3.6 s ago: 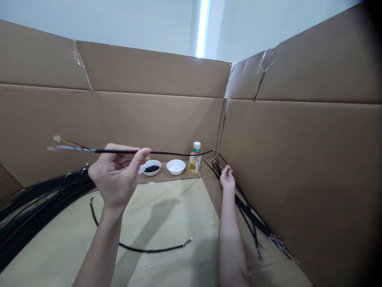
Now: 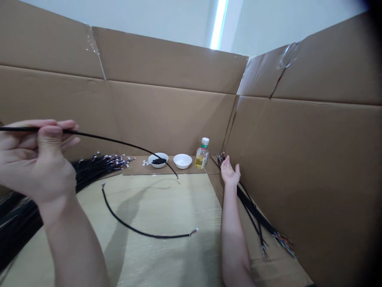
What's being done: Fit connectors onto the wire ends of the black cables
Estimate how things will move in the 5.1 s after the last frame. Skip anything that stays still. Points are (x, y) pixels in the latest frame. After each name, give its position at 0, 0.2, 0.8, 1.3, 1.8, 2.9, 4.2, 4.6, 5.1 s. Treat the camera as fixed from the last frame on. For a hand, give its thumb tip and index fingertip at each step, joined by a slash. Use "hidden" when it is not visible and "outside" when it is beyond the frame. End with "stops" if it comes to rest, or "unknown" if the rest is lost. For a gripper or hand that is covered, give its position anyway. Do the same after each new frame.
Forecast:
black cable with colored wire ends: hidden (91, 139) (152, 153) (159, 156) (167, 162) (226, 196) (161, 181) (158, 184) (150, 183)
small black connector sleeve: hidden hidden hidden hidden hidden hidden (154, 183) (154, 185) (145, 184)
right hand: (238, 158)/(232, 157) (237, 153)/(231, 152) (171, 154)/(171, 146) (162, 159)/(166, 170) (176, 165)/(182, 177) (209, 145)/(207, 156) (160, 179)/(169, 198) (155, 182)/(165, 201) (152, 186)/(149, 188)

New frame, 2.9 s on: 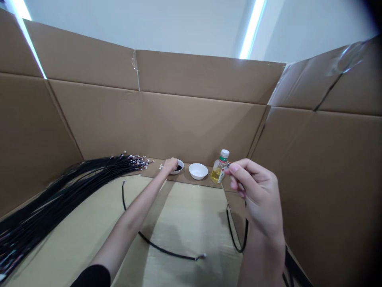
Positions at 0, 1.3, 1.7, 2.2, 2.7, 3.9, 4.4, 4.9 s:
black cable with colored wire ends: (246, 231) (171, 196) (168, 198) (160, 195) (154, 204) (162, 198) (160, 198) (184, 205)
small black connector sleeve: hidden (163, 196) (164, 197) (155, 195) (151, 203) hidden hidden (152, 189)
left hand: (182, 167)/(180, 163) (160, 196)/(168, 193) (159, 198)/(163, 198) (151, 196)/(155, 197) (149, 200)/(147, 209) (149, 204)/(154, 197) (154, 191)/(155, 199) (158, 194)/(151, 179)
right hand: (229, 163)/(224, 175) (169, 193)/(176, 216) (164, 195)/(171, 218) (161, 199)/(158, 201) (154, 203)/(153, 215) (160, 191)/(166, 205) (152, 195)/(161, 208) (161, 194)/(165, 212)

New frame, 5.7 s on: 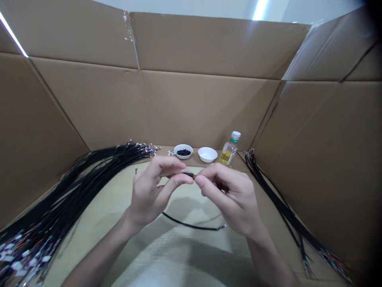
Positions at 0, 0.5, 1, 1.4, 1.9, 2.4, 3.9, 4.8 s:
black cable with colored wire ends: (220, 187) (220, 192) (222, 191) (223, 200) (200, 183) (202, 188) (205, 172) (217, 185)
small black connector sleeve: (189, 175) (190, 177) (191, 179) (189, 181) (193, 182) (196, 186) (193, 168) (178, 180)
left hand: (192, 177)/(182, 167) (191, 180)/(192, 183) (195, 184)/(188, 179) (195, 184)/(187, 182) (195, 182)/(188, 186) (201, 192)/(191, 187) (193, 175)/(198, 154) (170, 168)/(179, 176)
right hand: (196, 177)/(200, 190) (195, 184)/(198, 195) (197, 183)/(197, 190) (199, 186)/(196, 191) (202, 184)/(197, 189) (215, 190)/(201, 193) (206, 166)/(208, 188) (214, 156)/(199, 177)

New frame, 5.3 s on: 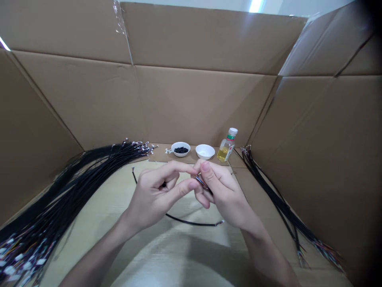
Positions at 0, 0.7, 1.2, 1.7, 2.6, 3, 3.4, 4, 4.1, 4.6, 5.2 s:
black cable with colored wire ends: (207, 188) (195, 177) (191, 180) (190, 177) (213, 184) (194, 168) (194, 171) (191, 172) (192, 173) (193, 179) (219, 193)
small black connector sleeve: (164, 185) hidden hidden hidden hidden hidden (179, 173) (180, 173) (180, 174) (182, 179) (185, 175)
left hand: (195, 179)/(197, 175) (185, 169)/(188, 171) (184, 177)/(189, 178) (182, 175)/(183, 177) (166, 161)/(181, 158) (181, 160)/(181, 143) (190, 176)/(150, 120) (190, 178)/(140, 125) (188, 180)/(141, 127) (189, 184)/(126, 141) (193, 175)/(174, 138)
right hand: (199, 160)/(195, 188) (192, 175)/(199, 186) (186, 186)/(197, 189) (186, 179)/(189, 183) (196, 172)/(191, 177) (195, 170)/(193, 174) (192, 173)/(190, 177) (191, 176)/(190, 181) (190, 176)/(190, 182) (189, 179)/(194, 189) (195, 181)/(193, 191)

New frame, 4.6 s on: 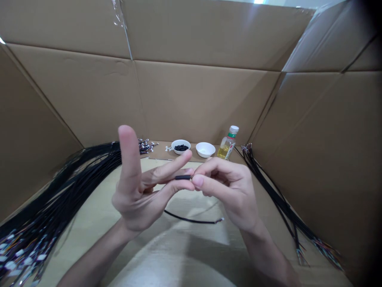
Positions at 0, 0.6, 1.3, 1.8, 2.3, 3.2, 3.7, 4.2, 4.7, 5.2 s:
black cable with colored wire ends: (194, 177) (220, 191) (197, 171) (200, 175) (199, 183) (192, 170) (191, 169) (194, 175) (196, 178) (206, 177)
small black connector sleeve: (183, 177) (185, 173) (188, 167) (191, 168) (190, 175) (183, 166) (184, 167) (189, 173) (194, 178) (190, 172)
left hand: (190, 183)/(123, 136) (194, 173)/(174, 135) (184, 172)/(176, 132) (188, 180)/(184, 130) (184, 172)/(188, 172) (179, 165)/(180, 164) (180, 167)/(182, 167) (185, 174)/(187, 174) (181, 176)/(193, 178) (187, 176)/(191, 170)
right hand: (189, 177)/(195, 187) (196, 179)/(194, 189) (192, 172)/(195, 177) (184, 184)/(198, 162) (180, 198)/(195, 162) (191, 173)/(192, 185) (192, 171)/(196, 189) (195, 177)/(205, 194) (195, 179)/(206, 197) (194, 175)/(205, 192)

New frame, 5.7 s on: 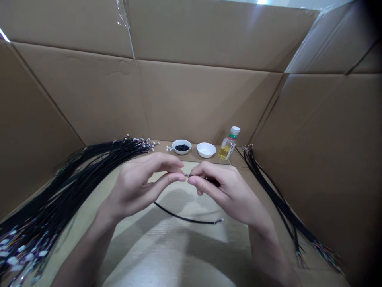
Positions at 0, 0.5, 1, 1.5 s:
black cable with colored wire ends: (209, 180) (194, 148) (192, 146) (191, 158)
left hand: (181, 173)/(176, 167) (112, 123)/(86, 116) (115, 131)/(104, 123) (165, 159)/(169, 156)
right hand: (190, 175)/(196, 185) (222, 160)/(227, 169) (212, 155)/(215, 162) (196, 164)/(198, 167)

